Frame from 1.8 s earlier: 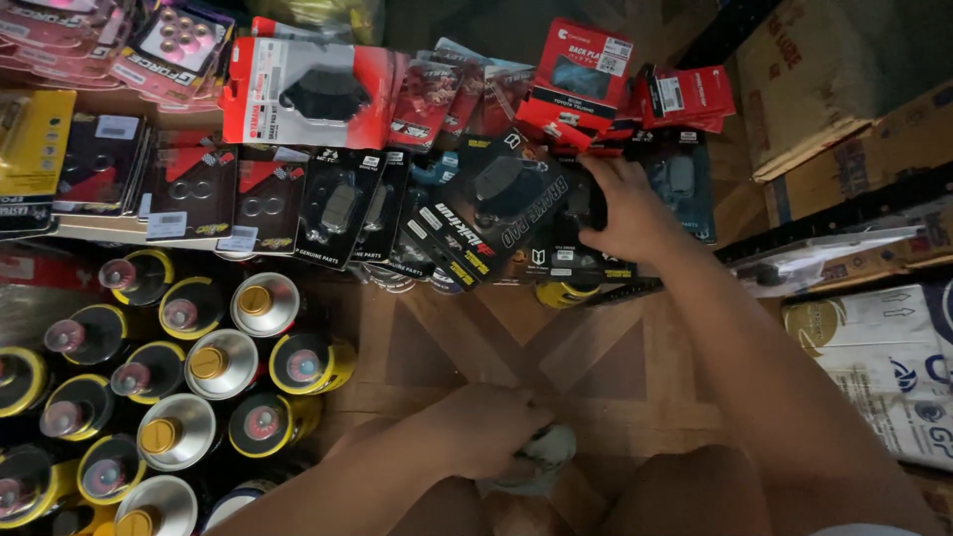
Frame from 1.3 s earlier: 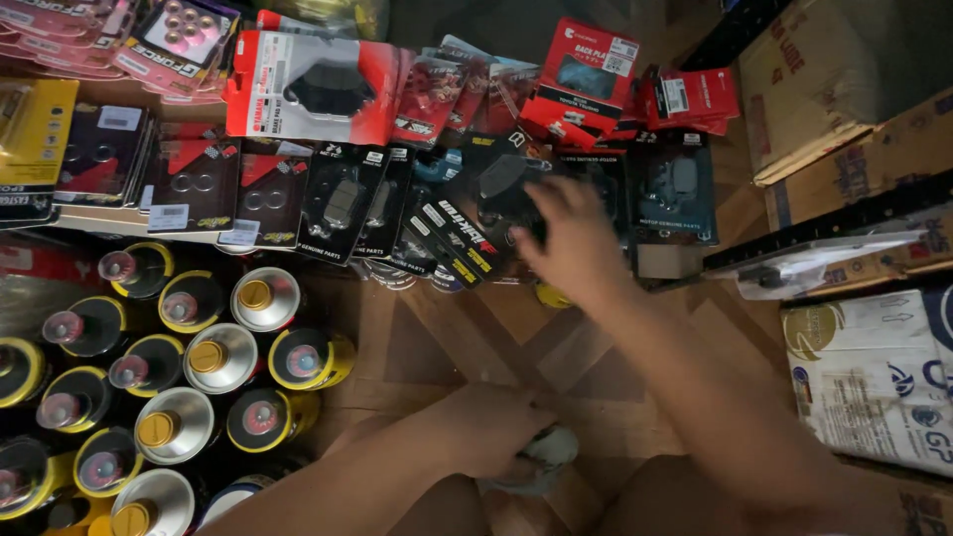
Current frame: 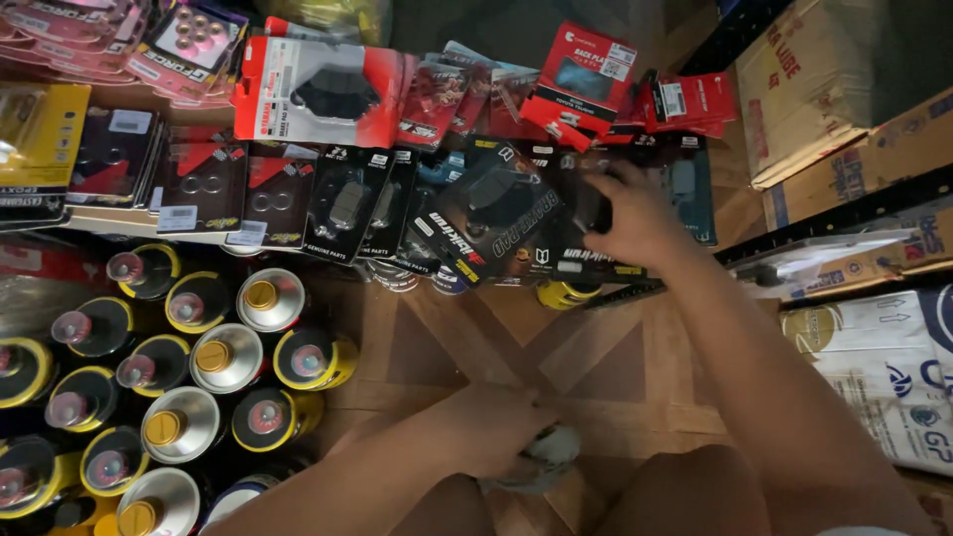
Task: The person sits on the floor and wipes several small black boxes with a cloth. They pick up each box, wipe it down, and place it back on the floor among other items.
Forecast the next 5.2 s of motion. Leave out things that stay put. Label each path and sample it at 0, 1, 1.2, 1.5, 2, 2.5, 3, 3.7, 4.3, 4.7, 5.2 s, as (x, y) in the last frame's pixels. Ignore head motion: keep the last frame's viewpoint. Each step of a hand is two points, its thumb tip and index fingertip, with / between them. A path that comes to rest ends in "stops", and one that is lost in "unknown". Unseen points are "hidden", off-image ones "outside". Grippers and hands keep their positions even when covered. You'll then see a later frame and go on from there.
grey cloth: (545, 456) (548, 458) (548, 457) (548, 455) (549, 455) (548, 453) (548, 455) (544, 453) (569, 403) (587, 332) (657, 310)
black Ibikirun brake pad pack: (491, 208) (480, 211) (499, 224) (555, 232) (582, 238) (644, 228) (669, 198) (675, 193) (669, 188) stops
left hand: (530, 474)/(549, 422) (530, 477)/(548, 430) (530, 474)/(555, 419) (529, 475)/(550, 426) (535, 477)/(548, 427) (535, 473)/(546, 427) (528, 476)/(552, 421) (528, 473)/(544, 427) (565, 394)/(556, 376) (502, 294)/(501, 274) (370, 254)/(328, 215)
right hand: (588, 242)/(590, 176) (477, 230)/(510, 164) (504, 243)/(529, 169) (559, 248)/(570, 173) (553, 239)/(585, 173) (609, 228)/(628, 171) (646, 194)/(658, 154) (653, 185)/(662, 143) (593, 296)/(576, 285) (636, 344)/(624, 299) (701, 370)/(732, 271)

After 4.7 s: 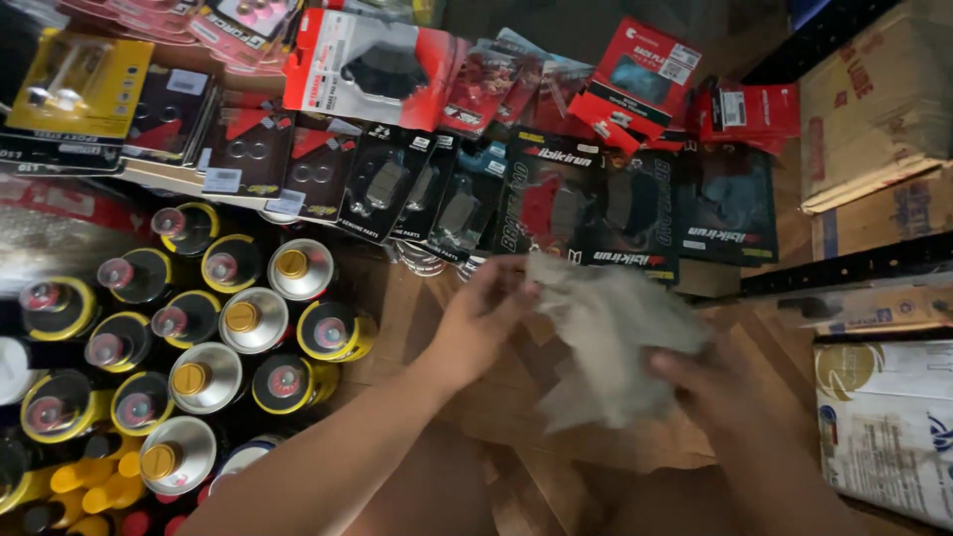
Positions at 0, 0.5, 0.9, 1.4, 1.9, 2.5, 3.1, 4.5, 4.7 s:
grey cloth: (614, 339) (693, 326) (616, 325) (670, 337) (656, 341) (656, 349) (698, 303) (614, 298) (696, 259)
small black brake pad pack: (384, 182) (381, 182) (404, 182) (436, 182) (428, 184) (429, 189) (590, 250) (629, 228) (648, 248)
left hand: (532, 290)/(532, 270) (402, 234)/(365, 189) (417, 242)/(395, 209) (445, 249)/(418, 210) (379, 213)/(357, 195) (412, 220)/(376, 182) (555, 284)/(542, 228) (563, 248)/(597, 208) (592, 263)/(625, 222)
right hand: (663, 358)/(656, 310) (734, 396)/(782, 295) (651, 340)/(651, 317) (712, 343)/(705, 299) (712, 342)/(701, 309) (675, 355)/(680, 318) (708, 313)/(747, 251) (599, 323)/(622, 298) (692, 254)/(723, 245)

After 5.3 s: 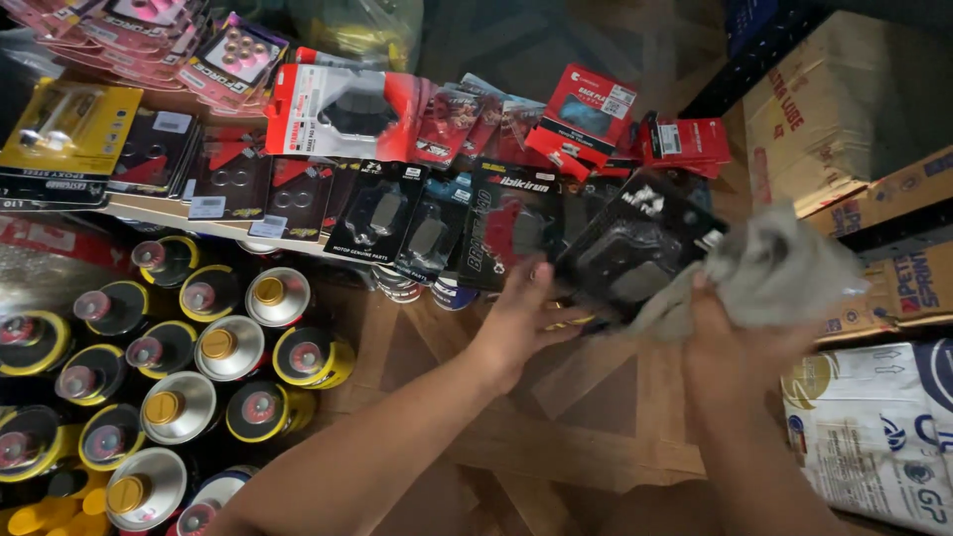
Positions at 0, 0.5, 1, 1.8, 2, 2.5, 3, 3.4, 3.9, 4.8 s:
grey cloth: (767, 275) (526, 353) (576, 321) (603, 327) (600, 290) (621, 246) (607, 277) (578, 315) (550, 298) (646, 296)
small black brake pad pack: (637, 253) (562, 268) (537, 336) (581, 252) (563, 235) (566, 211) (574, 213) stops
small black brake pad pack: (378, 210) (378, 210) (378, 210) (378, 210) (378, 210) (378, 210) (388, 205) (399, 207) (572, 232) (595, 307)
left hand: (546, 266)/(548, 253) (491, 251)/(559, 262) (538, 298)/(581, 296) (544, 316)/(611, 283) (511, 286)/(544, 211) (460, 253)/(428, 202) (420, 240)/(391, 190) (417, 235)/(379, 192) (500, 249)/(549, 269) (588, 315)/(599, 275)
right hand: (693, 275)/(759, 245) (533, 394)/(532, 330) (564, 322)/(621, 252) (629, 278)/(631, 256) (613, 257)/(625, 232) (628, 234)/(662, 211) (624, 270)/(654, 242) (590, 298)/(606, 254) (545, 349)/(559, 295) (660, 255)/(692, 218)

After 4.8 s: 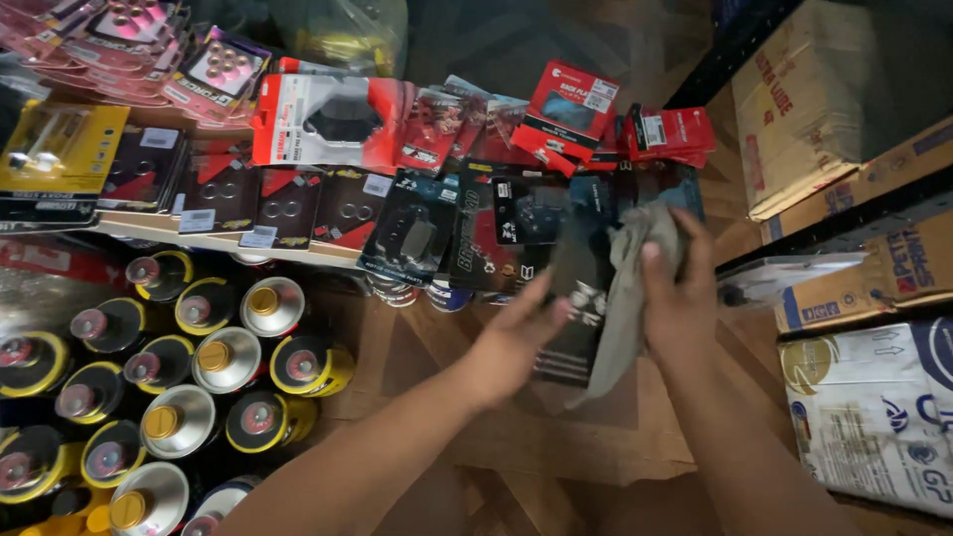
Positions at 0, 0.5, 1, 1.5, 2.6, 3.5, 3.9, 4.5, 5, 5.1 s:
grey cloth: (633, 290) (614, 304) (574, 306) (525, 327) (539, 422) (588, 304) (610, 310) (522, 326) (564, 293) (596, 309)
small black brake pad pack: (578, 305) (572, 246) (537, 299) (549, 253) (485, 249) (558, 208) (570, 204) stops
small black brake pad pack: (410, 231) (410, 231) (410, 231) (410, 231) (410, 231) (410, 231) (410, 224) (549, 236) (580, 251) (582, 288)
left hand: (576, 312)/(585, 272) (539, 281)/(503, 221) (520, 285)/(578, 304) (482, 262)/(558, 273) (429, 249)/(447, 224) (444, 259)/(418, 208) (436, 266)/(400, 202) (488, 264)/(549, 267) (529, 293)/(572, 275) (588, 355)/(582, 282)
right hand: (645, 248)/(675, 210) (602, 290)/(634, 240) (557, 325)/(587, 252) (513, 388)/(511, 319) (536, 364)/(529, 338) (620, 241)/(601, 245) (650, 258)/(668, 241) (514, 367)/(514, 306) (554, 324)/(567, 265) (582, 310)/(616, 246)

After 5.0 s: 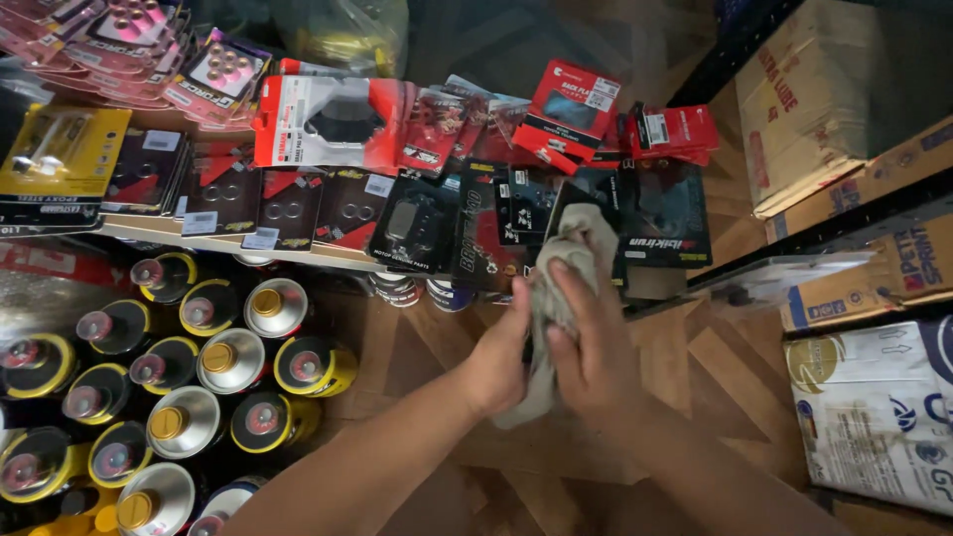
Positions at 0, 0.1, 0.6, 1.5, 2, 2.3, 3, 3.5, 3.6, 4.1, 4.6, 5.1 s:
grey cloth: (563, 290) (595, 306) (599, 340) (549, 312) (563, 358) (559, 359) (539, 345) (532, 402) (543, 389) (616, 320) (596, 347) (587, 347)
small black brake pad pack: (573, 246) (578, 283) (598, 246) (528, 259) (519, 258) (514, 258) (500, 257) (494, 254) (506, 247) (551, 206) (551, 200) (560, 209)
left hand: (529, 291)/(573, 272) (588, 353)/(583, 279) (550, 286)/(534, 237) (480, 265)/(549, 258) (524, 292)/(577, 292) (522, 290)/(589, 300) (423, 243)/(481, 231) (460, 244)/(479, 221) (483, 249)/(484, 230) (497, 230)/(493, 202) (510, 232)/(490, 195) (434, 248)/(383, 192)
right hand: (554, 321)/(566, 262) (582, 308)/(616, 243) (605, 292)/(630, 241) (558, 341)/(550, 278) (575, 328)/(570, 254) (573, 338)/(562, 276) (538, 379)/(499, 347) (540, 337)/(536, 321) (553, 326)/(536, 305) (663, 265)/(642, 261) (626, 291)/(601, 288) (606, 291)/(585, 290)

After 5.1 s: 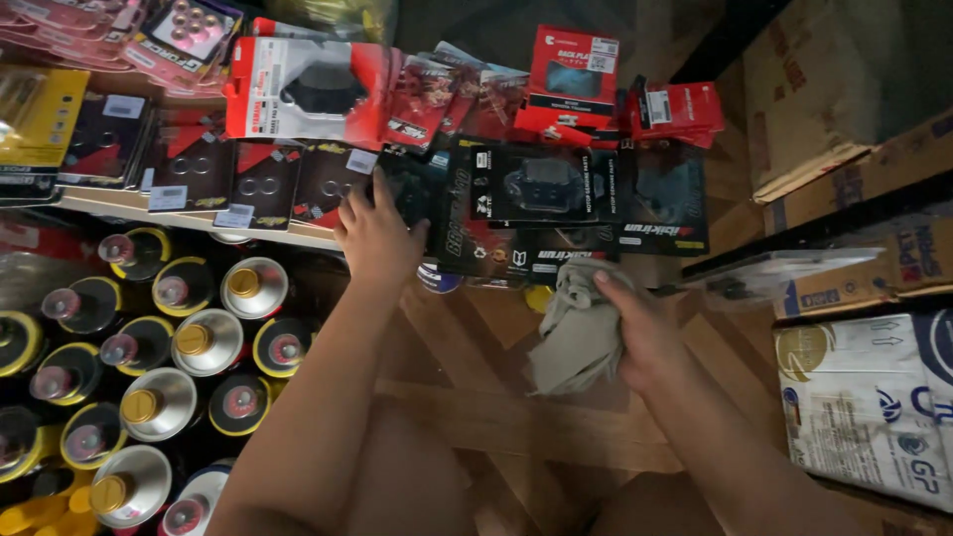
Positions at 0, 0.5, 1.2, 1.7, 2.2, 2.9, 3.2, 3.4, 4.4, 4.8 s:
grey cloth: (581, 331) (580, 329) (640, 281) (626, 267) (634, 259) (629, 257) (628, 281) (573, 307) (584, 293) (598, 288)
small black brake pad pack: (405, 197) (386, 195) (544, 266) (594, 340) (610, 341) (601, 340) (584, 310) (549, 242) (569, 268) (605, 286)
left hand: (426, 226)/(372, 167) (410, 230)/(329, 156) (521, 254)/(534, 261) (576, 335)/(573, 339) (588, 323)/(579, 366) (594, 336)/(585, 360) (575, 308)/(574, 327) (513, 256)/(541, 275) (527, 272)/(594, 290) (558, 304)/(596, 295)
right hand: (602, 273)/(581, 272) (596, 276)/(577, 263) (600, 293)/(632, 242) (603, 295)/(620, 238) (623, 291)/(620, 239) (625, 291)/(628, 241) (622, 312)/(628, 257) (559, 362)/(539, 302) (552, 343)/(563, 284) (578, 323)/(579, 277)

